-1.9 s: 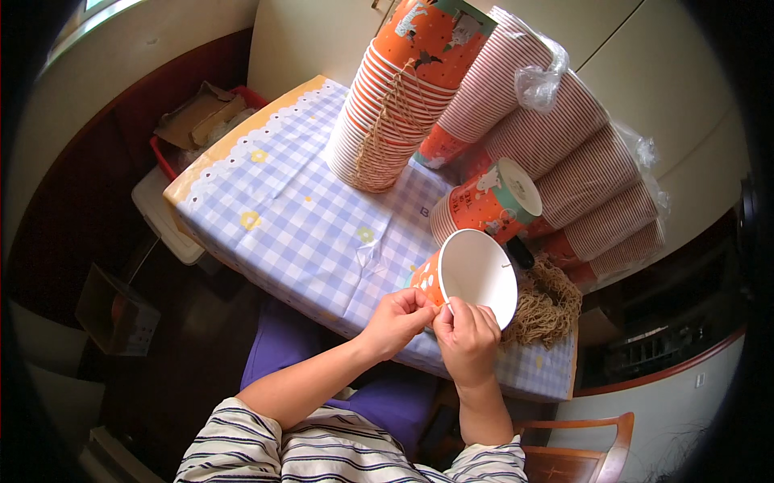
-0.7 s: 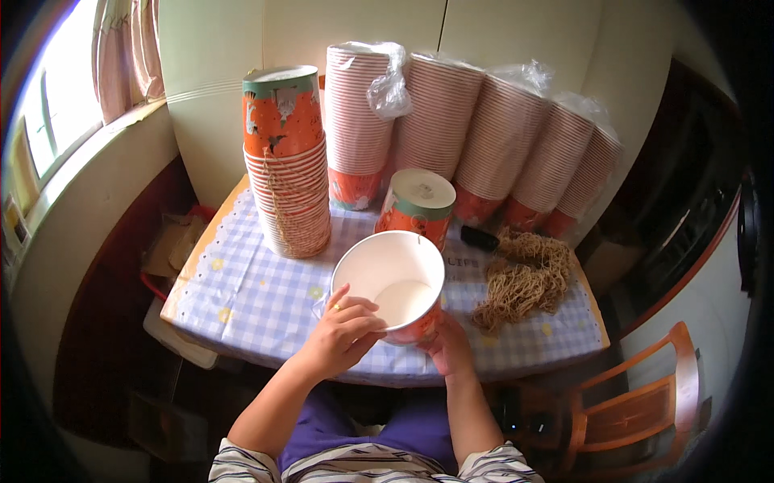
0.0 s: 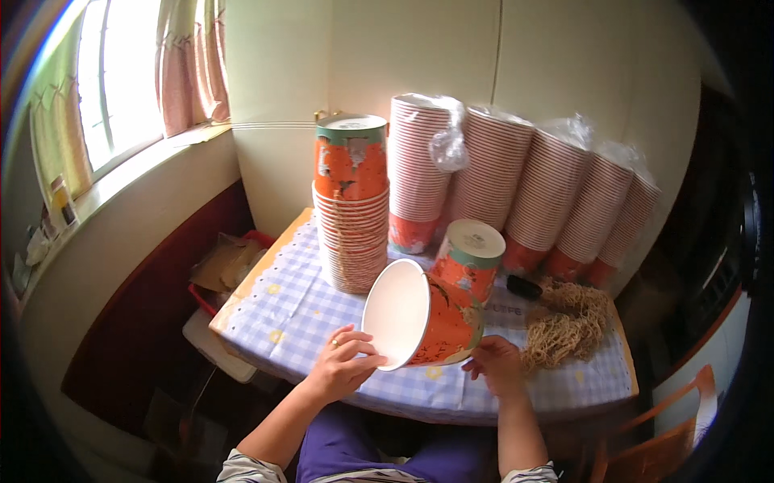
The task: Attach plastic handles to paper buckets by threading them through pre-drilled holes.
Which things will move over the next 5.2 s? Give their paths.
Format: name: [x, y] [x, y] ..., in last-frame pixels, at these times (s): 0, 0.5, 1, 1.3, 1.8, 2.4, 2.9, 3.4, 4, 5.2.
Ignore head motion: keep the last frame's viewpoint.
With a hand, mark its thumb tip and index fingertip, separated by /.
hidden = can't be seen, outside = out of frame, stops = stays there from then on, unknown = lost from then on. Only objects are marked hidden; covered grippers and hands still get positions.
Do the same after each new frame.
orange paper bucket: [421, 316] [413, 135] [364, 107] [355, 131] [351, 146] [351, 154] stops
orange paper bucket: [469, 256] [469, 256] [469, 256] [469, 256] [469, 256] [469, 256] [469, 256] [469, 256] [460, 262] [542, 201]
left hand: [374, 365]/[387, 360] [381, 335]/[375, 312] [385, 340]/[383, 328] [385, 341]/[382, 329] [385, 341]/[382, 332] [385, 342]/[383, 331] [384, 342]/[382, 332] [384, 342]/[383, 332] [383, 342]/[383, 334] [452, 326]/[448, 299]
right hand: [474, 349]/[473, 345] [501, 168]/[499, 159] [421, 91]/[419, 88] [400, 103]/[398, 99] [390, 114]/[389, 112] [391, 121]/[385, 120] [391, 127]/[384, 125] [399, 144]/[383, 118] [474, 263]/[482, 247] [575, 247]/[585, 239]

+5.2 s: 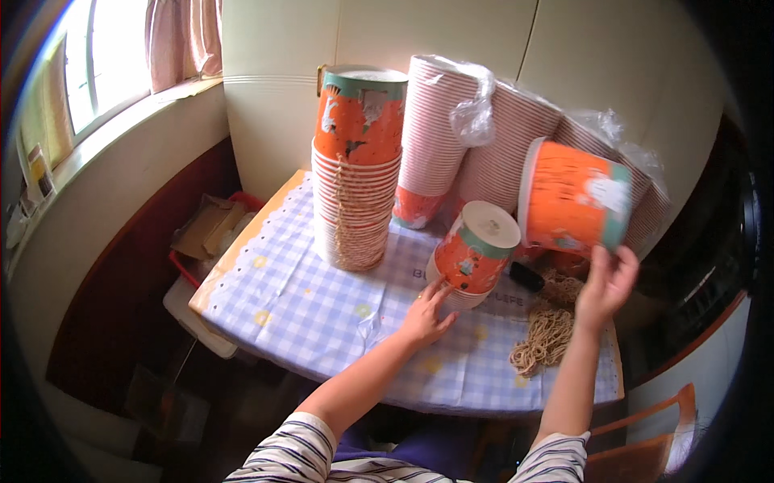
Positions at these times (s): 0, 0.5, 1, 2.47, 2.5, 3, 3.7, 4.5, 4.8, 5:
orange paper bucket: [574, 198] [481, 306] [445, 315] stops
twine handle cord: hidden hidden hidden hidden hidden hidden [576, 273] [505, 340] [462, 375] [445, 388]
left hand: [452, 313]/[451, 285] [404, 297]/[405, 287] [366, 292]/[379, 291] [378, 313]/[380, 308] [378, 313]/[381, 308] [381, 321]/[383, 317] [381, 322]/[383, 318] [384, 323]/[386, 319] [410, 374]/[415, 370] [432, 388]/[443, 389]
right hand: [598, 252]/[608, 244] [510, 331]/[494, 317] [474, 339]/[463, 342] [531, 336]/[531, 334] [537, 334]/[537, 332] [524, 320]/[524, 314] [589, 243]/[589, 242] [510, 335]/[510, 332] [468, 375]/[473, 370] [456, 387]/[460, 381]

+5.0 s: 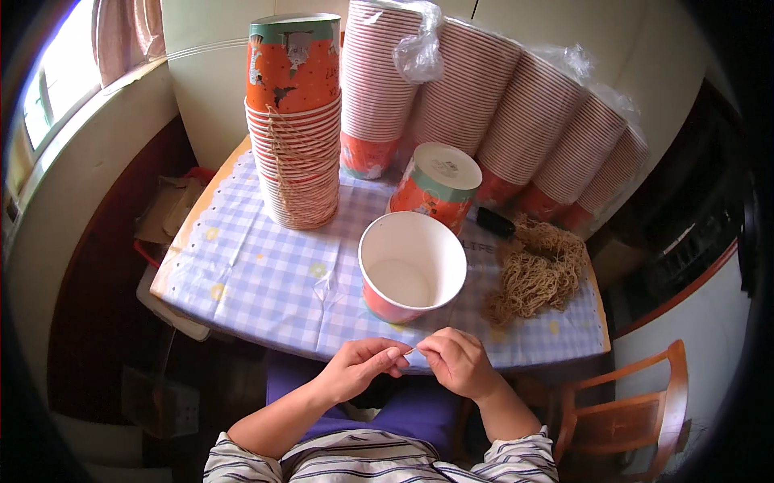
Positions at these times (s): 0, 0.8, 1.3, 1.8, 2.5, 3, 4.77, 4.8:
twine handle cord: [410, 351] [406, 364] [408, 365] [410, 368] hidden hidden hidden hidden
left hand: [395, 352]/[409, 351] [400, 366]/[402, 367] [402, 364]/[403, 368] [404, 370]/[403, 368] [321, 286]/[320, 287] [320, 287]/[319, 286] [319, 295]/[317, 294] [320, 296]/[318, 294]
right hand: [423, 349]/[425, 343] [413, 369]/[413, 362] [415, 367]/[416, 361] [416, 371]/[418, 365] [478, 277]/[477, 274] [470, 273]/[471, 272] [466, 282]/[465, 280] [466, 283]/[465, 281]

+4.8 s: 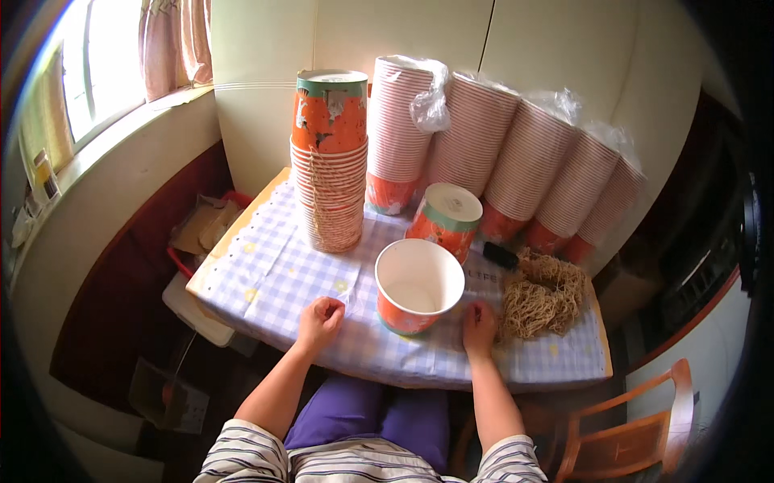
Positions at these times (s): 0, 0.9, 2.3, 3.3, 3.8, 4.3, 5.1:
twine handle cord: hidden hidden [467, 293] [467, 292] [395, 325] [377, 331] [392, 321]
left hand: [340, 310]/[338, 309] [391, 273]/[395, 277] [383, 291]/[382, 287] [380, 291]/[379, 292] [343, 322]/[348, 330] [372, 335]/[374, 339] [382, 345]/[383, 330]
right hand: [470, 308]/[470, 307] [464, 277]/[467, 278] [403, 284]/[406, 286] [400, 285]/[403, 280] [399, 364]/[402, 357] [376, 347]/[378, 342] [390, 338]/[393, 335]

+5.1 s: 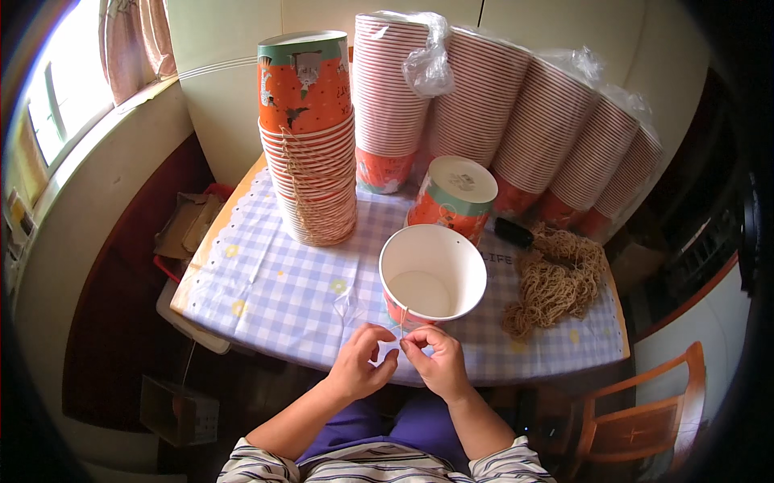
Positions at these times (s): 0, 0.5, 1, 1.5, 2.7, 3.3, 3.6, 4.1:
left hand: [394, 353]/[394, 336] [392, 336]/[404, 321] [396, 331]/[394, 321] [394, 326]/[394, 332] [399, 332]/[395, 321] [395, 331]/[394, 324] [396, 333]/[396, 329] [389, 324]/[390, 320]
right hand: [403, 344]/[405, 340] [402, 347]/[406, 344] [408, 336]/[413, 332] [404, 324]/[406, 320] [412, 323]/[407, 319] [415, 319]/[407, 318] [410, 317]/[402, 314] [415, 317]/[413, 315]

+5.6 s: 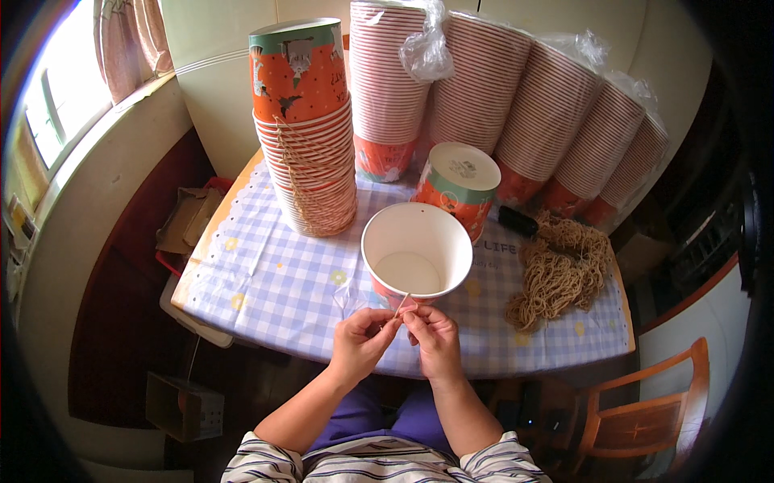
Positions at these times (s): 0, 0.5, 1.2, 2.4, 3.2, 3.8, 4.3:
left hand: [395, 320]/[393, 317] [386, 319]/[394, 318] [390, 322]/[394, 328] [392, 336]/[393, 339] [395, 344]/[394, 345] [396, 347]/[394, 349] [396, 349]/[394, 352]

